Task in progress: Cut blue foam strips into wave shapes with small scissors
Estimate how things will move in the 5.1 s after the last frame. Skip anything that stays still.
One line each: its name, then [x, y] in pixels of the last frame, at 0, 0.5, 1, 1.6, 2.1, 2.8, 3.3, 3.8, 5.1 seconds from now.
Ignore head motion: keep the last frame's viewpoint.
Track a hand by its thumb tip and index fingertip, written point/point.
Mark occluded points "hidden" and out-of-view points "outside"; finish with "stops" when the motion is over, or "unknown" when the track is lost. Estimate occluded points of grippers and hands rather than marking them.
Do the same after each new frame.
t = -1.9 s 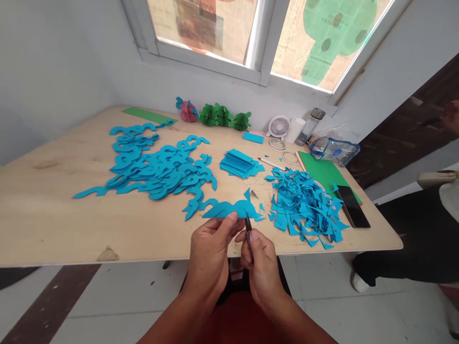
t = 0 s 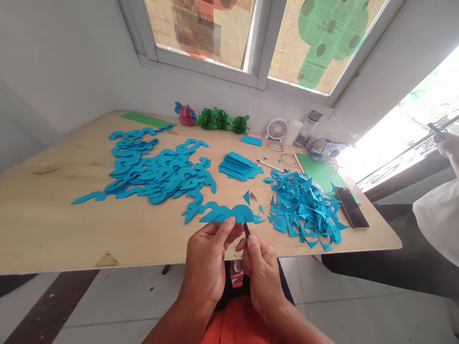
small scissors (thread snips): [247, 230] [246, 231] [248, 229] [248, 231] [248, 230] [250, 231] [251, 233] [248, 234] [247, 240]
left hand: [241, 221]/[236, 224] [239, 219]/[236, 224] [242, 220]/[237, 226] [241, 222]/[238, 226] [241, 219]/[237, 226] [242, 219]/[239, 226] [242, 222]/[239, 228] [240, 224]/[234, 233] [235, 229]/[230, 238]
right hand: [251, 236]/[239, 253] [251, 236]/[239, 253] [253, 233]/[242, 251] [253, 235]/[242, 254] [253, 233]/[242, 252] [253, 232]/[244, 256] [255, 234]/[247, 258] [252, 235]/[244, 260] [253, 240]/[243, 266]

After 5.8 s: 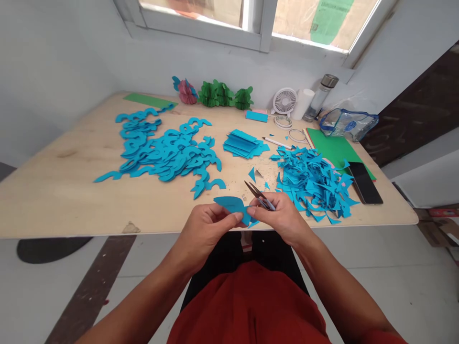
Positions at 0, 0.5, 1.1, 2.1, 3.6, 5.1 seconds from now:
small scissors (thread snips): [261, 198] [260, 199] [257, 197] [245, 201] stops
blue foam piece with curved edge: [235, 207] [235, 212] [236, 210] [230, 179] [237, 178] [236, 181]
left hand: [247, 214]/[244, 224] [246, 223]/[246, 230] [237, 206]/[236, 208] [226, 181]/[219, 185] [234, 180]/[230, 186] [234, 183]/[229, 190]
right hand: [247, 209]/[250, 219] [247, 213]/[254, 221] [246, 210]/[252, 216] [249, 203]/[238, 219] stops

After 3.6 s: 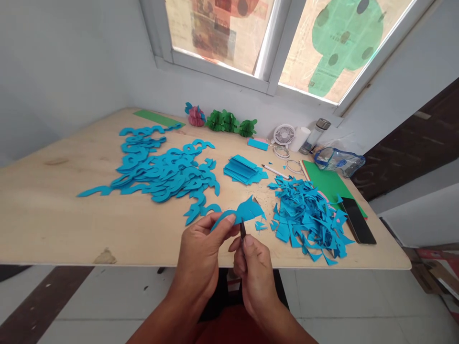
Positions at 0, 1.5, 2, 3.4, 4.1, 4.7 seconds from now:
small scissors (thread snips): [243, 231] [243, 233] [244, 232] [272, 227] [276, 223] [268, 227]
blue foam piece with curved edge: [241, 212] [239, 215] [241, 216] [243, 220] [246, 228] [240, 243]
left hand: [238, 214]/[232, 219] [238, 218]/[231, 224] [240, 220]/[231, 225] [239, 225]/[231, 227] [242, 236]/[238, 242] [238, 238]/[237, 235]
right hand: [248, 235]/[233, 253] [247, 237]/[232, 256] [248, 238]/[233, 258] [259, 234]/[252, 233] [258, 223]/[258, 238] [252, 231]/[262, 248]

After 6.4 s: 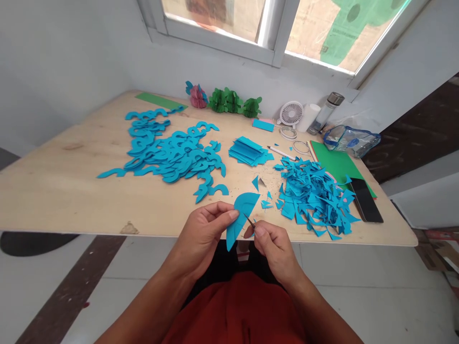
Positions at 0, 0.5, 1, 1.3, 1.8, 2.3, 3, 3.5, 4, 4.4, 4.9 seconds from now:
small scissors (thread snips): [252, 224] [252, 225] [252, 225] [253, 227] [253, 228] [254, 227] [254, 227] [253, 224] [252, 221] [250, 216] [250, 203]
blue foam piece with curved edge: [241, 215] [242, 217] [242, 219] [243, 220] [244, 220] [245, 220] [246, 221] [248, 215] [247, 211] [245, 205] [242, 198]
left hand: [244, 211]/[237, 215] [243, 213]/[238, 218] [246, 215]/[240, 219] [248, 216]/[241, 221] [247, 216]/[242, 221] [249, 215]/[244, 220] [249, 216]/[243, 221] [249, 212]/[243, 216] [249, 206]/[242, 211] [247, 200]/[240, 204] [245, 195]/[237, 198]
right hand: [256, 227]/[245, 244] [256, 226]/[245, 247] [255, 229]/[243, 249] [254, 231]/[251, 254] [256, 230]/[250, 253] [255, 229]/[254, 253] [255, 229]/[256, 256] [255, 224]/[253, 250] [254, 219]/[249, 246] [254, 213]/[250, 239] [256, 208]/[244, 228]

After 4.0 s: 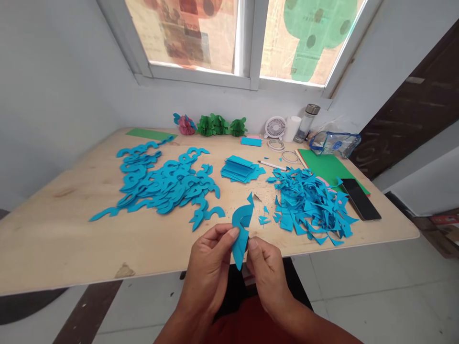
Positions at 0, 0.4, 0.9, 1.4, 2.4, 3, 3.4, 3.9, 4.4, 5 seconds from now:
small scissors (thread snips): [249, 241] [246, 235] [245, 222] [260, 213] [278, 230] [283, 251] [288, 255] [291, 260] [285, 267] [280, 252]
blue foam piece with curved edge: [241, 232] [238, 226] [235, 220] [238, 229] [248, 260] [254, 284] [256, 283] [257, 283] [251, 300] [250, 279]
left hand: [242, 227]/[236, 233] [239, 221]/[234, 226] [237, 216]/[230, 219] [241, 224]/[234, 228] [254, 257]/[249, 264] [257, 286]/[250, 284] [262, 287]/[252, 284] [261, 291]/[253, 283] [260, 294]/[256, 283] [257, 269]/[255, 270]
right hand: [250, 239]/[249, 267] [248, 233]/[250, 259] [251, 226]/[243, 249] [245, 222]/[244, 217] [263, 239]/[266, 246] [268, 269]/[268, 271] [271, 268]/[273, 272] [272, 274]/[276, 275] [266, 282]/[272, 285] [263, 263]/[266, 272]

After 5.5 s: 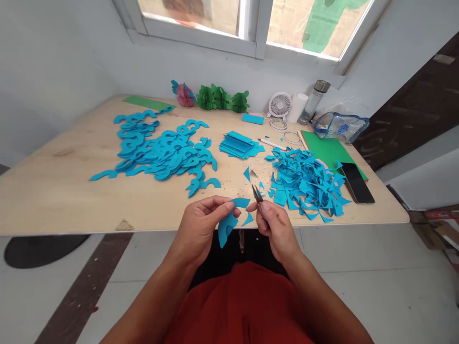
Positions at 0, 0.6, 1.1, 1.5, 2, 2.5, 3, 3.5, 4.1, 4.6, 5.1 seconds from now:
small scissors (thread snips): [258, 197] [253, 197] [252, 198] [252, 199] [252, 200] [255, 199] [259, 191] [260, 188] [260, 182] [261, 182] [247, 199]
blue foam piece with curved edge: [230, 217] [230, 205] [229, 205] [229, 207] [228, 207] [227, 207] [231, 208] [231, 206] [232, 201] stops
left hand: [238, 204]/[236, 207] [240, 193]/[239, 200] [240, 195]/[240, 200] [240, 195]/[240, 201] [241, 195]/[240, 202] [238, 196]/[237, 203] [242, 197]/[239, 203] [236, 197]/[238, 203] [227, 204]/[226, 211] stops
right hand: [259, 203]/[248, 215] [258, 199]/[246, 214] [256, 199]/[247, 215] [256, 202]/[247, 216] [256, 202]/[247, 218] [258, 200]/[251, 216] [251, 195]/[251, 206] [248, 193]/[253, 204] [247, 189]/[253, 197] [250, 188]/[249, 193] [235, 204]/[235, 212]

